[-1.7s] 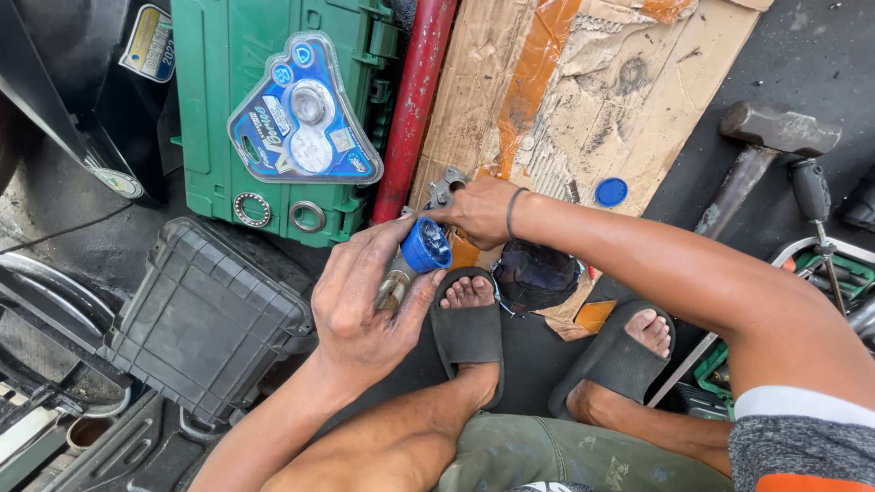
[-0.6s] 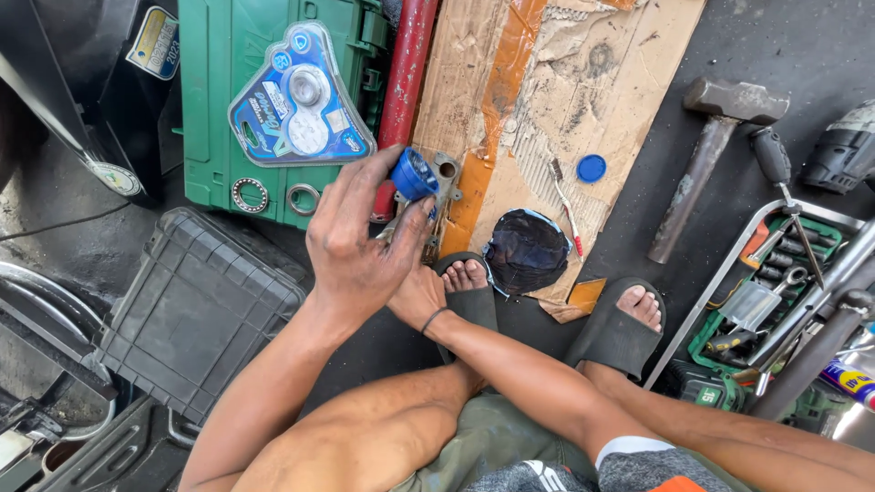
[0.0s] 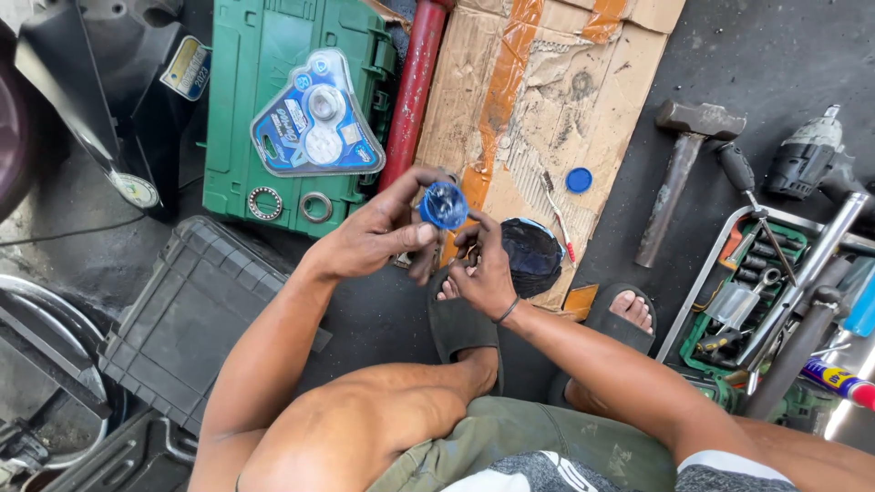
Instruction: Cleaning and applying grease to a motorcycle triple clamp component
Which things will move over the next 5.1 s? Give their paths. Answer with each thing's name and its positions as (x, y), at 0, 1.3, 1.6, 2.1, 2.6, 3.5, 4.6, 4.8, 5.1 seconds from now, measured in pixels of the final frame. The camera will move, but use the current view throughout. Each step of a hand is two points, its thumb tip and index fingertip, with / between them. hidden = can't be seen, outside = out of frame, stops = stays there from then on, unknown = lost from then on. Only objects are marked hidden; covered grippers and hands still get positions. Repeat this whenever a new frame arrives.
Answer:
small blue grease tub: (443, 205) (470, 166) (472, 167) (481, 166) (499, 202) (449, 119) (452, 119) (452, 116) (452, 107)
grey metal triple clamp with steering stem: (451, 232) (490, 201) (491, 201) (487, 198) (495, 198) (503, 157) (499, 157) stops
left hand: (429, 233)/(450, 188) (482, 191)/(460, 143) (485, 186)/(467, 145) (496, 182)/(477, 145) (487, 217)/(514, 180) (454, 151)/(451, 107) (460, 151)/(452, 106) (456, 147)/(451, 102) (457, 137)/(450, 92)
right hand: (457, 263)/(469, 216) (509, 243)/(484, 168) (499, 252)/(469, 172) (525, 252)/(487, 168) (583, 235)/(547, 184) (460, 227)/(475, 165) (468, 221)/(474, 164) (457, 230)/(476, 174) (420, 230)/(462, 190)

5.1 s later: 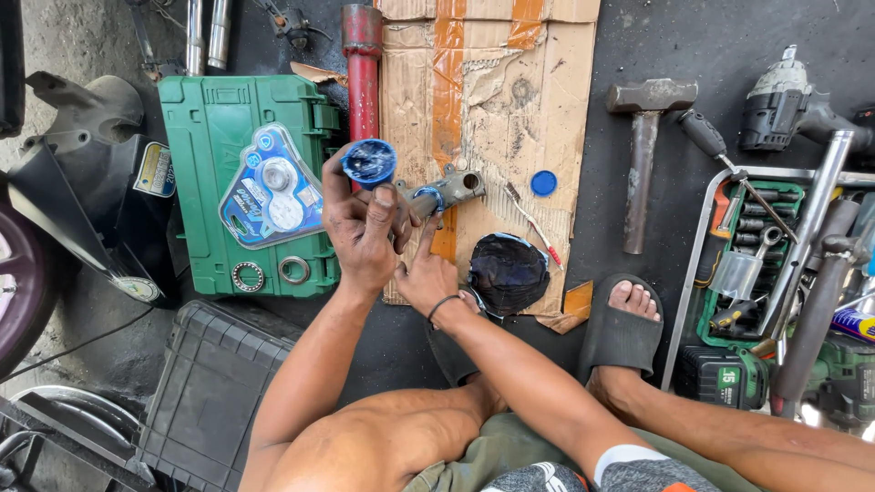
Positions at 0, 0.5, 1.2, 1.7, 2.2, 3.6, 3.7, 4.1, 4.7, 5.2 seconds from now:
small blue grease tub: (369, 163) (434, 195) (352, 173) (359, 169) (360, 168) (377, 177) (371, 172) (361, 178) (221, 292) (235, 220)
grey metal triple clamp with steering stem: (425, 200) (447, 202) (432, 202) (434, 201) (430, 201) (416, 218) (405, 223) (400, 222) (391, 231) (401, 228)
left hand: (379, 190)/(366, 148) (427, 226)/(454, 186) (355, 201)/(358, 163) (365, 198)/(369, 168) (370, 197)/(376, 170) (393, 202)/(377, 156) (390, 198)/(372, 153) (397, 193)/(350, 151) (251, 279)/(214, 283) (260, 223)/(229, 211)
right hand: (399, 266)/(432, 218) (442, 270)/(448, 218) (437, 257)/(447, 197) (439, 258)/(449, 199) (423, 264)/(445, 204) (431, 281)/(431, 240) (442, 264)/(451, 227) (403, 231)/(439, 162) (392, 226)/(413, 165) (396, 228)/(422, 166)

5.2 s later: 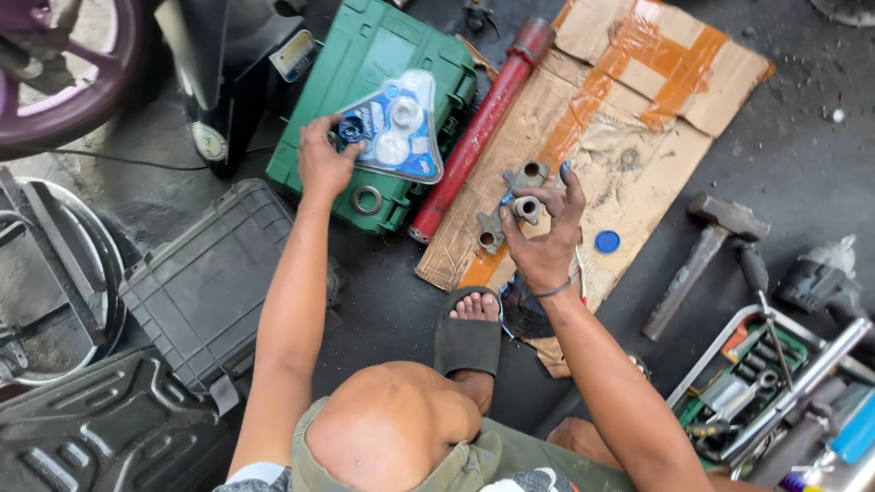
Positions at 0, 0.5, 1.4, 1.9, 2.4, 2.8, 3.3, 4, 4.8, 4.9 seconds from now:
grey metal triple clamp with steering stem: (514, 208) (515, 207) (522, 210) (525, 209) (526, 208) (532, 210) (521, 207) stops
caged ball bearing ring: hidden (319, 184) (325, 179) (523, 215) (523, 206) (516, 204) (510, 206) stops
left hand: (363, 146)/(345, 121) (330, 205)/(325, 196) (325, 196)/(322, 191) (494, 201)/(500, 176) (511, 192)/(522, 178) (517, 195)/(528, 183) (516, 189)/(526, 183) (515, 225)/(511, 193) stops
right hand: (505, 206)/(571, 165) (508, 209)/(575, 168) (509, 221)/(555, 144) (508, 219)/(559, 148) (517, 225)/(558, 153) (515, 226)/(586, 148) (519, 219)/(586, 144) stops

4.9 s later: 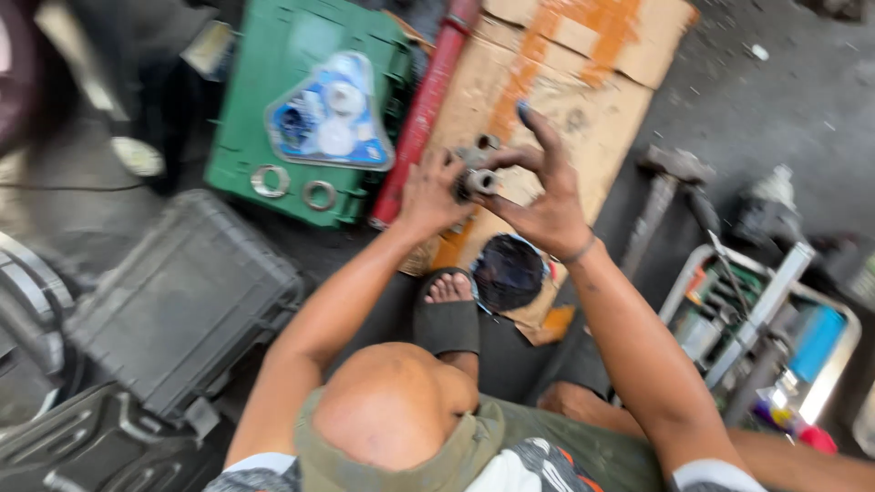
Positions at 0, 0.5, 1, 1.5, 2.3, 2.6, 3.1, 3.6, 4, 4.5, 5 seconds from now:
small blue grease tub: (295, 123) (286, 122) (290, 129) (434, 110) (487, 105) (496, 108) (492, 97) (488, 98) (516, 103) (522, 113) (527, 115)
grey metal triple clamp with steering stem: (473, 175) (467, 193) (471, 206) (473, 195) (484, 182) (484, 182) (484, 182) (484, 182) (503, 171) (512, 163) (515, 162)
caged ball bearing ring: (463, 184) hidden hidden hidden (490, 179) (490, 179) (490, 179) (490, 179) (507, 174) (516, 165) (518, 162)
left hand: (473, 205)/(466, 170) (301, 147)/(269, 101) (311, 146)/(289, 111) (445, 133)/(431, 101) (496, 133)/(476, 90) (498, 130)/(484, 89) (491, 118)/(483, 89) (491, 124)/(481, 93) (504, 133)/(505, 107) (503, 149)/(497, 115) (510, 153)/(501, 114)
right hand: (477, 194)/(529, 105) (468, 193)/(511, 104) (462, 196)/(500, 107) (457, 198)/(492, 111) (506, 174)/(491, 109) (501, 175)/(487, 109) (554, 155)/(505, 101) (566, 181)/(511, 120) (530, 215)/(508, 172) (474, 227)/(485, 182) (463, 234)/(484, 189)

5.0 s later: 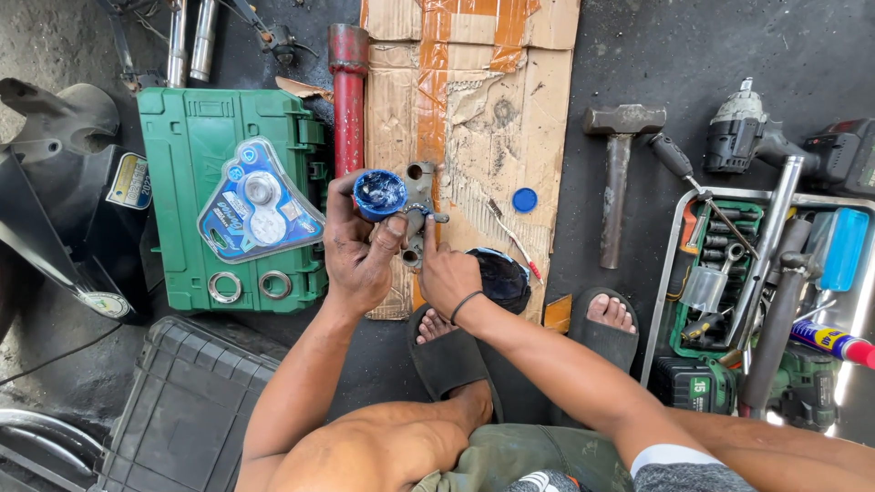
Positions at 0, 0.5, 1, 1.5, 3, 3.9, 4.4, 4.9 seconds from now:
small blue grease tub: (379, 195) (378, 196) (381, 195) (376, 197) (401, 205) (364, 200) (396, 195) (403, 191)
grey metal triple clamp with steering stem: (416, 216) (416, 218) (419, 216) (417, 221) (410, 229) stops
caged ball bearing ring: (418, 215) (418, 216) (421, 216) (419, 219) hidden (400, 220) hidden hidden
left hand: (397, 219)/(378, 178) (394, 217)/(377, 178) (396, 217)/(380, 178) (392, 219)/(376, 179) (389, 237)/(415, 192) (370, 232)/(374, 180) (414, 212)/(386, 175) (419, 208)/(398, 177)
right hand: (425, 270)/(429, 219) (430, 268)/(426, 210) (412, 290)/(424, 233) (423, 272)/(427, 220) (394, 262)/(429, 207) (426, 254)/(403, 185) (420, 255)/(382, 197) (444, 247)/(409, 188)

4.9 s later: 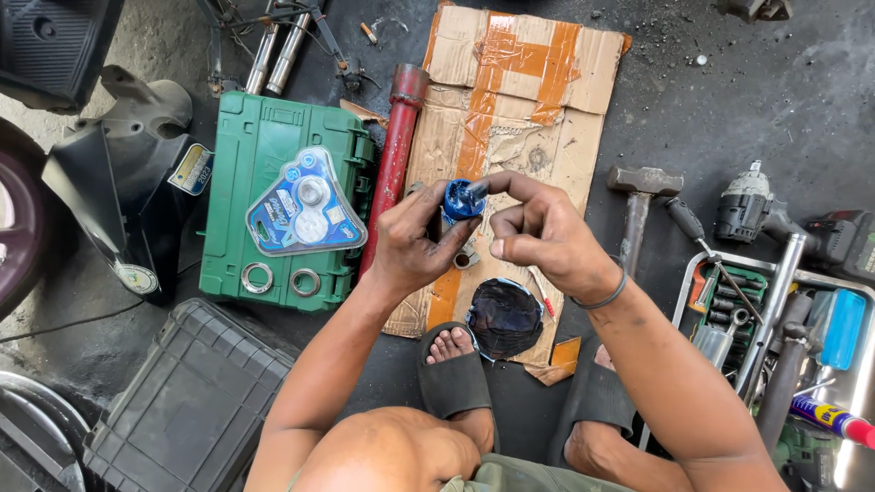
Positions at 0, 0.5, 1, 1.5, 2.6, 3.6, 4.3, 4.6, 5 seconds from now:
small blue grease tub: (462, 201) (467, 200) (435, 215) (440, 217) stops
grey metal triple clamp with steering stem: (458, 243) (462, 242) (464, 217) (465, 212) (468, 219) (461, 224) stops
left hand: (473, 217)/(460, 188) (478, 213)/(463, 185) (445, 241)/(441, 209) (453, 243)/(444, 207) stops
right hand: (492, 254)/(468, 199) (513, 275)/(471, 214) (473, 267)/(466, 218) (435, 282)/(449, 231) (440, 276)/(458, 223) (433, 271)/(457, 228) (428, 285)/(454, 235) (435, 278)/(459, 226) (419, 292)/(437, 264)

